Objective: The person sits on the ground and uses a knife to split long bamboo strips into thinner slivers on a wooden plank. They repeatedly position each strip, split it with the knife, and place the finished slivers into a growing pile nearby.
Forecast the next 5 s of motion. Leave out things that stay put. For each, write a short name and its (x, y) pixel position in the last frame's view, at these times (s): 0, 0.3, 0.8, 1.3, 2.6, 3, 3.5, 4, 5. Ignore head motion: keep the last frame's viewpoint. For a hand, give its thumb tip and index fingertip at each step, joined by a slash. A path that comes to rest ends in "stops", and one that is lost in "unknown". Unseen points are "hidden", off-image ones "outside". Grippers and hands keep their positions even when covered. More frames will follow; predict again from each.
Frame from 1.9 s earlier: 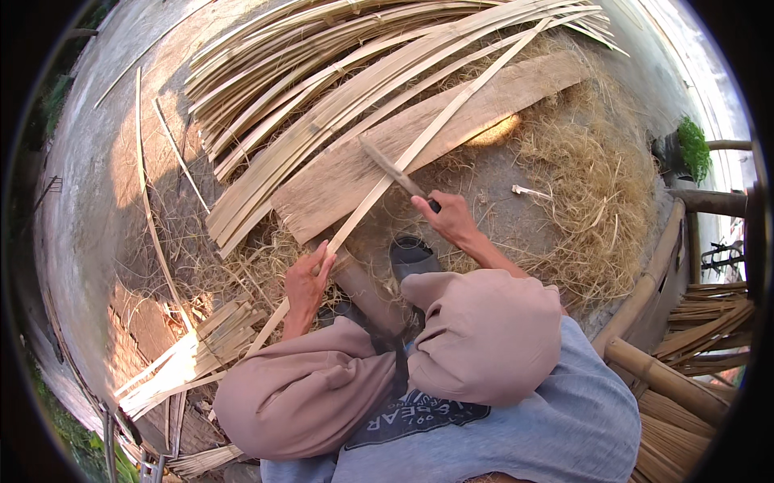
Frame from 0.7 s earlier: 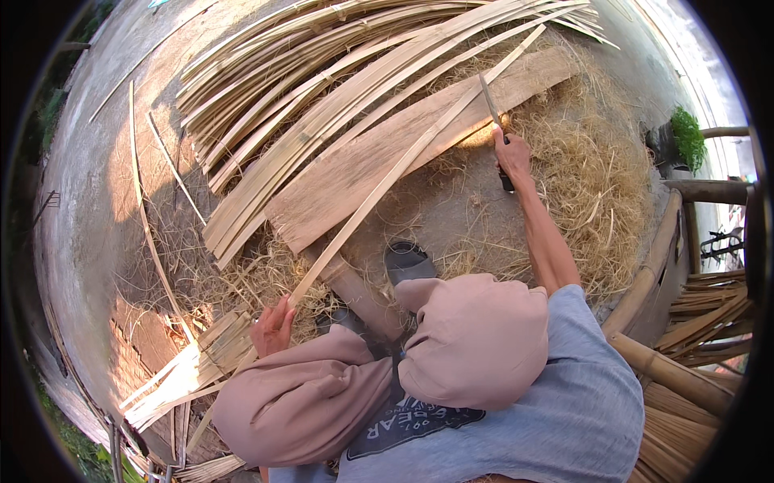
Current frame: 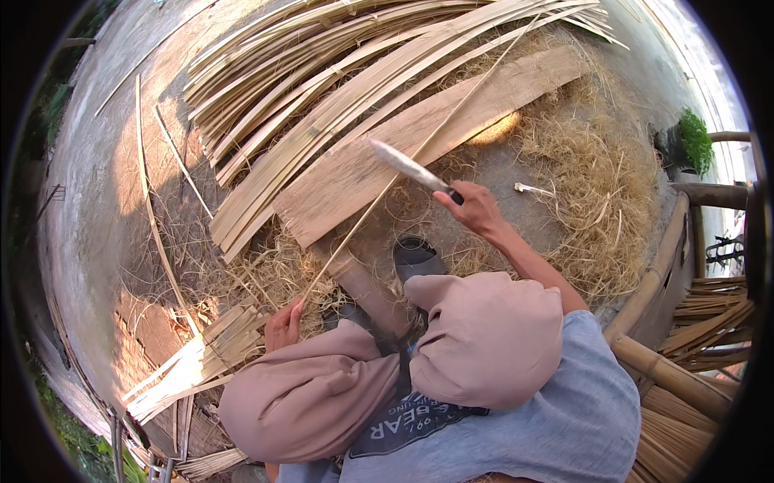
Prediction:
knife with black handle: (423, 176) (452, 127) (502, 114) (394, 214) (452, 143) (453, 152) (481, 137) (504, 120) (522, 138)
narrow pale bamboo strip: (369, 210) (369, 195) (360, 211) (362, 214) (345, 229) (350, 221) (335, 245) (335, 242) (334, 226)
left hand: (297, 307)/(298, 299) (294, 296)/(293, 288) (271, 339)/(262, 325) (333, 256)/(320, 276) (292, 292)/(292, 309) (305, 275)/(299, 298) (285, 303)/(281, 320) (275, 313)/(271, 331) (299, 281)/(292, 265)
right hand: (444, 186)/(465, 193) (460, 147)/(479, 160) (505, 119)/(515, 143) (416, 229)/(437, 227) (447, 160)/(460, 184) (455, 171)/(472, 184) (477, 154)/(489, 175) (492, 131)/(506, 152) (508, 149)/(502, 167)

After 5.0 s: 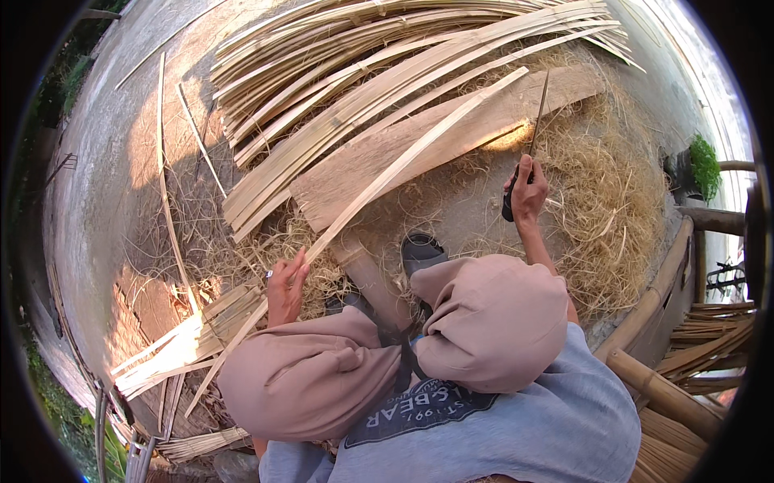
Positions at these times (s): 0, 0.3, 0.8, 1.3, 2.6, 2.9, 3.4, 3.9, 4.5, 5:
knife with black handle: (532, 145) (462, 147) (380, 223) (398, 213) (464, 136) (460, 139) (393, 218) (452, 142) (389, 212) (394, 222)
narrow pale bamboo strip: (345, 217) (351, 225) (354, 224) (359, 216) (332, 235) (330, 252) (344, 230) (338, 239) (345, 234) (350, 233)
left hand: (305, 268)/(300, 252) (326, 264)/(307, 237) (335, 257)/(330, 244) (330, 257)/(327, 248) (274, 327)/(267, 333) (270, 333)/(262, 331) (340, 240)/(333, 254) (323, 261)/(319, 276) (341, 249)/(335, 234) (342, 249)/(335, 238)
right hand: (518, 155)/(511, 172) (469, 165)/(485, 179) (404, 238)/(424, 240) (427, 211)/(448, 212) (474, 152)/(490, 169) (476, 157)/(494, 176) (425, 214)/(448, 219) (454, 169)/(471, 182) (410, 223)/(431, 228) (419, 228)/(439, 232)

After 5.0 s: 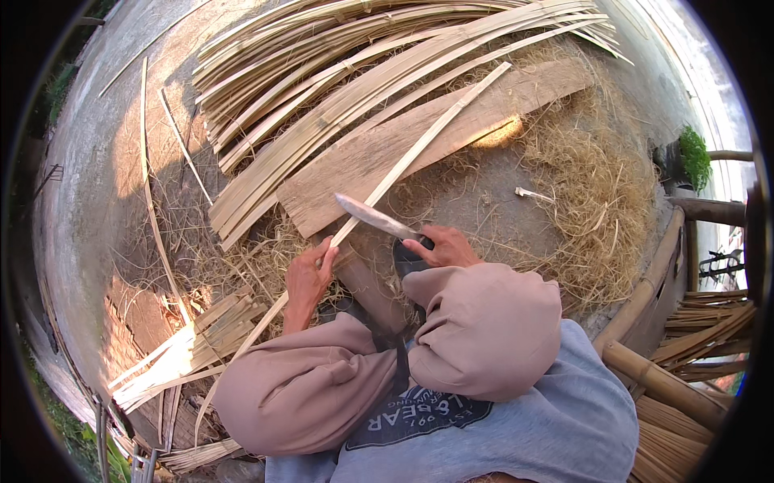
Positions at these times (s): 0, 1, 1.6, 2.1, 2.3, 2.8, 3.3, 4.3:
knife with black handle: (386, 222) (384, 221) (425, 175) (443, 156) (488, 137) (463, 152) (459, 176) (411, 206)
narrow pale bamboo strip: (341, 234) (338, 233) (328, 238) (322, 248) (318, 255) stops
left hand: (334, 252)/(327, 240) (327, 255)/(322, 243) (310, 268)/(306, 256) (297, 285)/(293, 274) (280, 310)/(276, 297) (339, 241)/(330, 224) stops
right hand: (412, 228)/(431, 230) (417, 217)/(438, 220) (449, 188)/(467, 197) (461, 172)/(478, 184) (476, 154)/(492, 171) (469, 154)/(461, 176) (453, 187)/(450, 210) (432, 210)/(434, 230)

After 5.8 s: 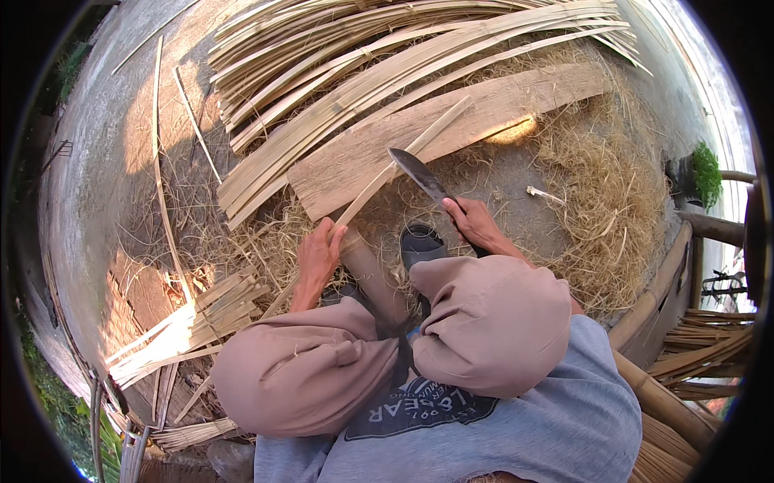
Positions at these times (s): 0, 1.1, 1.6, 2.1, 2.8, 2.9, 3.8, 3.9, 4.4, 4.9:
knife with black handle: (433, 190) (392, 212) (404, 193) (440, 159) (466, 153) (424, 183) (492, 154) (454, 177) (533, 164) (411, 192)
narrow pale bamboo strip: (319, 250) (327, 247) (322, 252) (322, 252) (322, 247) (319, 246) (323, 268) (323, 261) (319, 242) (322, 251)
left hand: (343, 228)/(331, 234) (356, 220)/(348, 233) (356, 218)/(348, 231) (344, 234)/(335, 252) (353, 224)/(349, 213) (350, 225)/(347, 214) (360, 233)/(346, 236) (359, 233)/(345, 237) (352, 221)/(345, 214) (356, 224)/(350, 204)
right hand: (446, 201)/(452, 223) (414, 240)/(425, 213) (434, 217)/(451, 216) (462, 176)/(478, 182) (460, 191)/(475, 195) (452, 198)/(467, 198) (493, 188)/(508, 189) (484, 196)/(499, 195) (517, 171)/(519, 185) (429, 223)/(446, 223)

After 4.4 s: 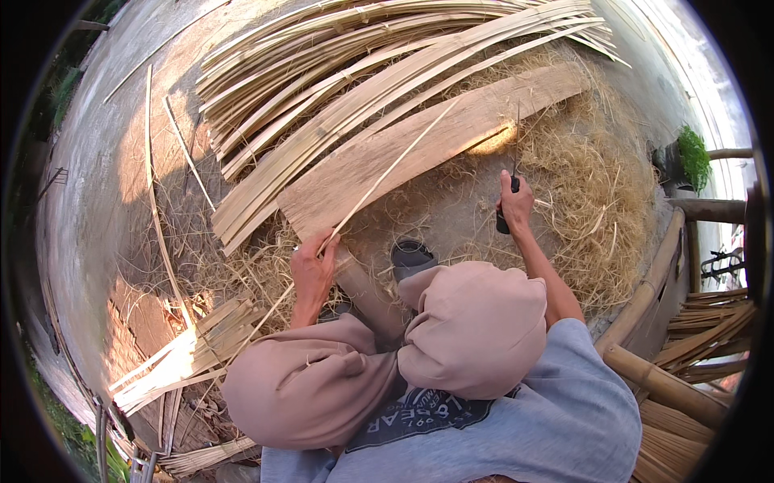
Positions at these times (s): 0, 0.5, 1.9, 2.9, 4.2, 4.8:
knife with black handle: (515, 167) (397, 206) (474, 156) stops
narrow pale bamboo strip: (312, 261) (316, 270) (217, 296) (205, 354) hidden hidden
left hand: (342, 239)/(335, 233) (347, 241)/(339, 223) (294, 254)/(282, 242) (231, 324)/(236, 313) (262, 206)/(249, 196) (278, 227)/(265, 214)
right hand: (500, 175)/(504, 189) (418, 235)/(435, 234) (370, 173)/(382, 176) (313, 267)/(306, 260) (471, 192)/(488, 173) (476, 184)/(481, 189)

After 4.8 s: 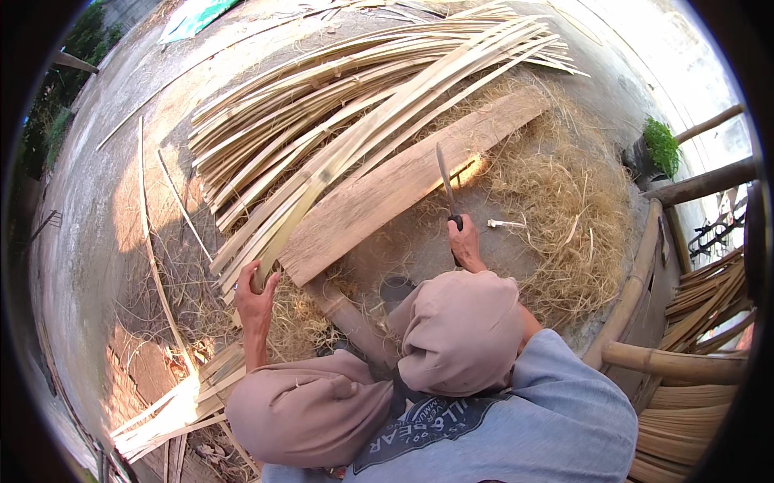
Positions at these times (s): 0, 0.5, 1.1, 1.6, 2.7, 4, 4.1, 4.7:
knife with black handle: (450, 193) (425, 186) (452, 183) (454, 181) (458, 164) (454, 179) (435, 190) (374, 253)
wider yellowish bamboo strip: (353, 145) (416, 181) (406, 200) (387, 231) (382, 218) (410, 195) (410, 195) (399, 199)
left hand: (274, 273)/(261, 262) (329, 300)/(319, 311) (310, 328)/(303, 338) (275, 371)/(275, 381) (304, 312)/(299, 329) (343, 285)/(338, 277) (346, 285)/(339, 270) (330, 282)/(330, 278)
right hand: (453, 218)/(459, 222) (423, 207)/(439, 216) (444, 206)/(459, 219) (455, 204)/(471, 213) (466, 178)/(481, 194) (457, 193)/(468, 210) (443, 205)/(456, 220) (400, 267)/(419, 266)

